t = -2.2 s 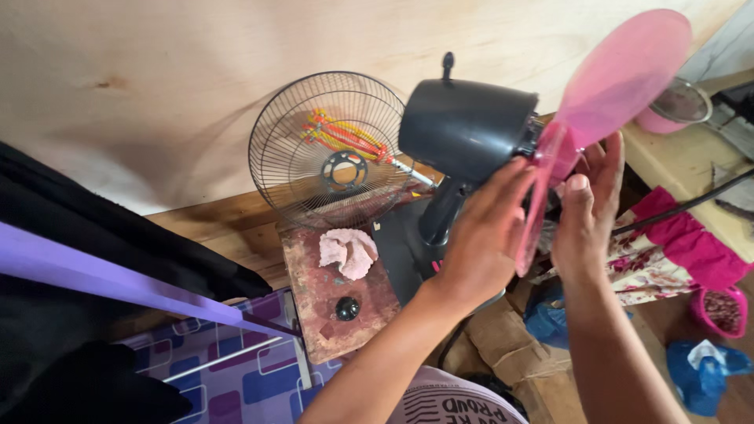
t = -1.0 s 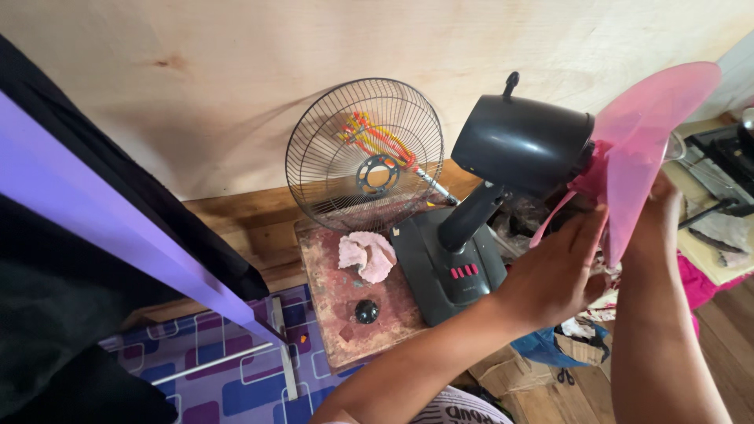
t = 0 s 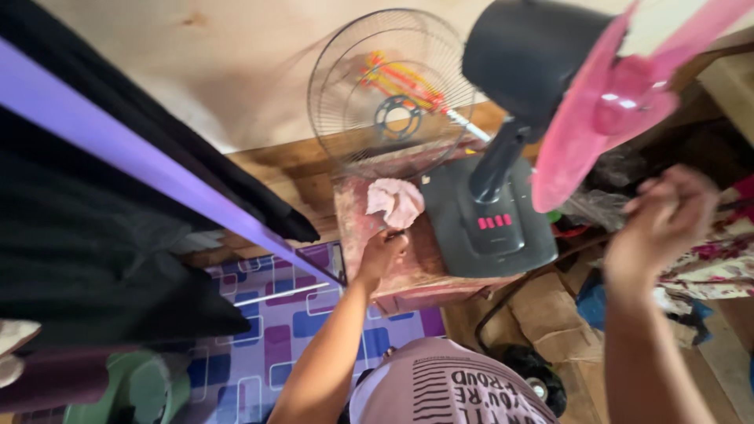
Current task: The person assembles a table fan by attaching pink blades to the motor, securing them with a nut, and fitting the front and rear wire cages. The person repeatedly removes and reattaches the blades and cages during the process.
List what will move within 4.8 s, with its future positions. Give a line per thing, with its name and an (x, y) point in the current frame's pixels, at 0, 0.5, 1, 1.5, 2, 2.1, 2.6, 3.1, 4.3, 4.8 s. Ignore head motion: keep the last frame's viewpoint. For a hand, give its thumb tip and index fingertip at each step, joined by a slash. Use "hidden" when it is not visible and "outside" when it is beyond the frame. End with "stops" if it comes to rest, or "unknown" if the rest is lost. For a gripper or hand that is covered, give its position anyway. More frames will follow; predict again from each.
black blade nut: (392, 239) (457, 242) (500, 257) (538, 253) (616, 235) (661, 189) (674, 127) (666, 137) (678, 121) (676, 129)
black table fan body: (504, 147) (504, 147) (504, 147) (504, 147) (504, 147) (504, 147) (504, 147) (541, 87) (506, 232) (510, 234)
left hand: (410, 240)/(406, 230) (428, 241)/(457, 222) (480, 260)/(487, 237) (547, 257)/(518, 231) (578, 269)/(552, 234) (550, 251)/(520, 234) (521, 98)/(520, 88) (599, 86)/(603, 77) (616, 45)/(606, 10) (610, 52)/(607, 17)
right hand: (666, 185)/(662, 178) (473, 274)/(469, 248) (493, 281)/(491, 252) (545, 284)/(542, 243) (611, 250)/(596, 217) (644, 205)/(643, 172) (649, 149)/(651, 115) (646, 156)/(644, 122) (635, 140)/(674, 101) (603, 159)/(671, 113)

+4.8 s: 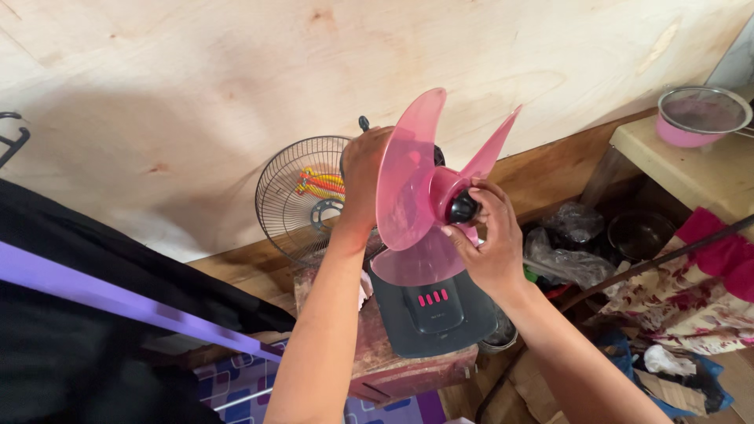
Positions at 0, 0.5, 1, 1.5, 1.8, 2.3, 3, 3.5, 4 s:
black table fan body: (426, 294) (419, 293) (415, 294) (407, 308) (404, 304) (399, 293) (400, 303) (419, 306) (418, 301)
left hand: (418, 157)/(410, 135) (412, 158)/(403, 134) (411, 155)/(401, 140) (410, 161)/(401, 144) (409, 162)/(400, 144) (407, 163)/(399, 144) (402, 163)/(395, 146) (414, 165)/(408, 146) (415, 166)/(404, 142)
right hand: (448, 228)/(474, 191) (447, 226)/(469, 194) (451, 222)/(476, 188) (447, 230)/(475, 189) (458, 206)/(473, 198) (457, 215)/(480, 205) (451, 221)/(485, 191) (452, 228)/(482, 193) (452, 230)/(483, 202)

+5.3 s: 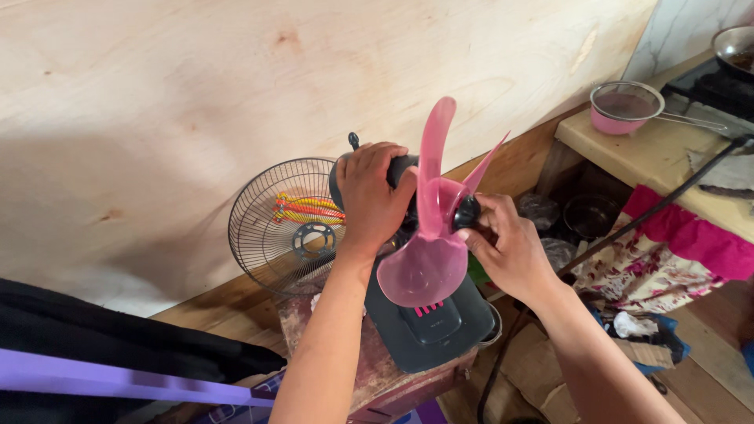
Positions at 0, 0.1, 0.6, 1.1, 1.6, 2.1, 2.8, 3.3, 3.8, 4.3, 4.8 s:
black table fan body: (422, 311) (422, 313) (407, 316) (399, 308) (398, 310) (400, 311) (399, 309) (402, 310) (398, 309) (398, 308) (392, 303)
left hand: (411, 173)/(403, 155) (407, 180)/(409, 157) (435, 233)/(440, 175) (437, 233)/(431, 179) stops
right hand: (464, 234)/(479, 198) (462, 233)/(478, 201) (468, 225)/(483, 206) (465, 224)/(474, 211) (464, 225)/(476, 213) (465, 234)/(478, 196) (470, 227)/(479, 209) (469, 227)/(475, 206) (473, 214)/(477, 201) (477, 217)/(478, 230) (472, 233)/(477, 193)

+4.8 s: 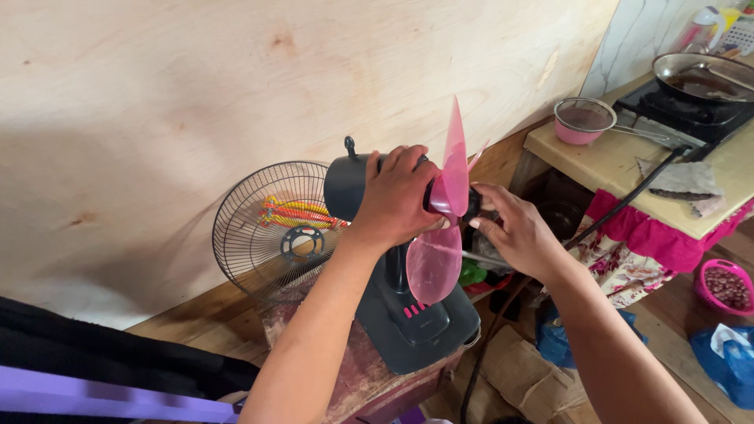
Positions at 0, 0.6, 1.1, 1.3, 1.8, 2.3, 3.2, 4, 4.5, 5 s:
right hand: (472, 224)/(475, 186) (474, 205)/(477, 224) (467, 224)/(478, 186) (467, 225)/(474, 186) (475, 198)/(465, 204) (469, 224)/(478, 189) (471, 219)/(484, 204) (468, 217)/(483, 205) (467, 225)/(473, 191) (472, 221)/(478, 197)

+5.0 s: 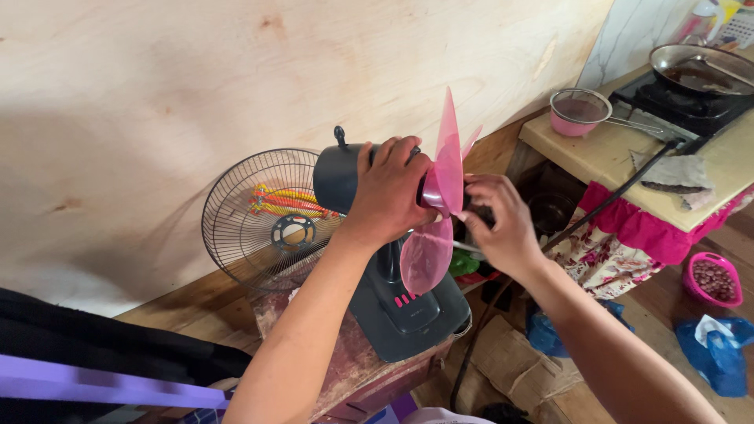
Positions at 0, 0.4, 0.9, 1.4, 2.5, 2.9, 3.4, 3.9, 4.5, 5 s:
pink fan blades: (442, 193) (443, 194) (443, 193) (443, 193) (450, 194) (450, 193) (458, 192) (464, 191) (456, 193) (442, 202)
black blade nut: (465, 198) (467, 191) (470, 192) (471, 191) (487, 191) (502, 187) (488, 194) (514, 181) (490, 190) (467, 205)
black wire fan cage: (277, 220) (277, 220) (277, 220) (277, 220) (277, 220) (277, 220) (277, 220) (277, 220) (277, 220) (288, 233)
black table fan body: (391, 280) (392, 282) (392, 284) (392, 286) (404, 301) (405, 300) (410, 301) (415, 302) (409, 303) (392, 244)
left hand: (437, 219)/(430, 167) (436, 220)/(428, 169) (436, 221)/(431, 169) (437, 219)/(430, 167) (443, 221)/(437, 170) (440, 220)/(434, 168) (447, 220)/(441, 171) (442, 219)/(443, 172) (447, 221)/(446, 166) (238, 218)/(189, 218)
right hand: (463, 215)/(469, 191) (464, 201)/(458, 194) (464, 200)/(457, 203) (455, 227)/(479, 172) (466, 213)/(470, 194) (465, 222)/(480, 178) (469, 195)/(452, 211) (466, 201)/(456, 212) (459, 220)/(473, 204) (479, 265)/(476, 259)

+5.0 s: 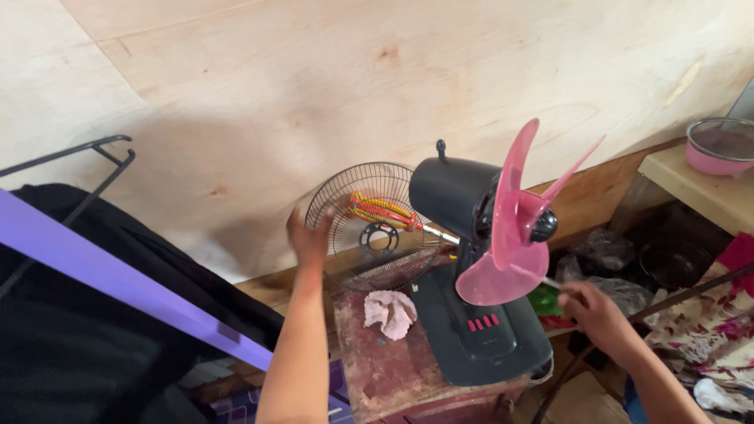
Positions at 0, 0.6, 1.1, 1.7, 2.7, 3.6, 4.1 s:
black wire fan cage: (372, 228) (382, 228) (364, 216) (326, 302) (504, 236) (475, 285) (485, 322)
left hand: (333, 209)/(297, 203) (341, 231)/(318, 228) (322, 241)/(296, 252) (287, 379)/(254, 404) (404, 306)/(375, 291) (408, 344)/(377, 301) (432, 394)/(391, 350)
right hand: (561, 297)/(560, 291) (520, 313)/(527, 289) (475, 261)/(477, 246) (458, 242)/(460, 223) (509, 246)/(484, 236) (546, 330)/(516, 292) (506, 273)/(501, 252)

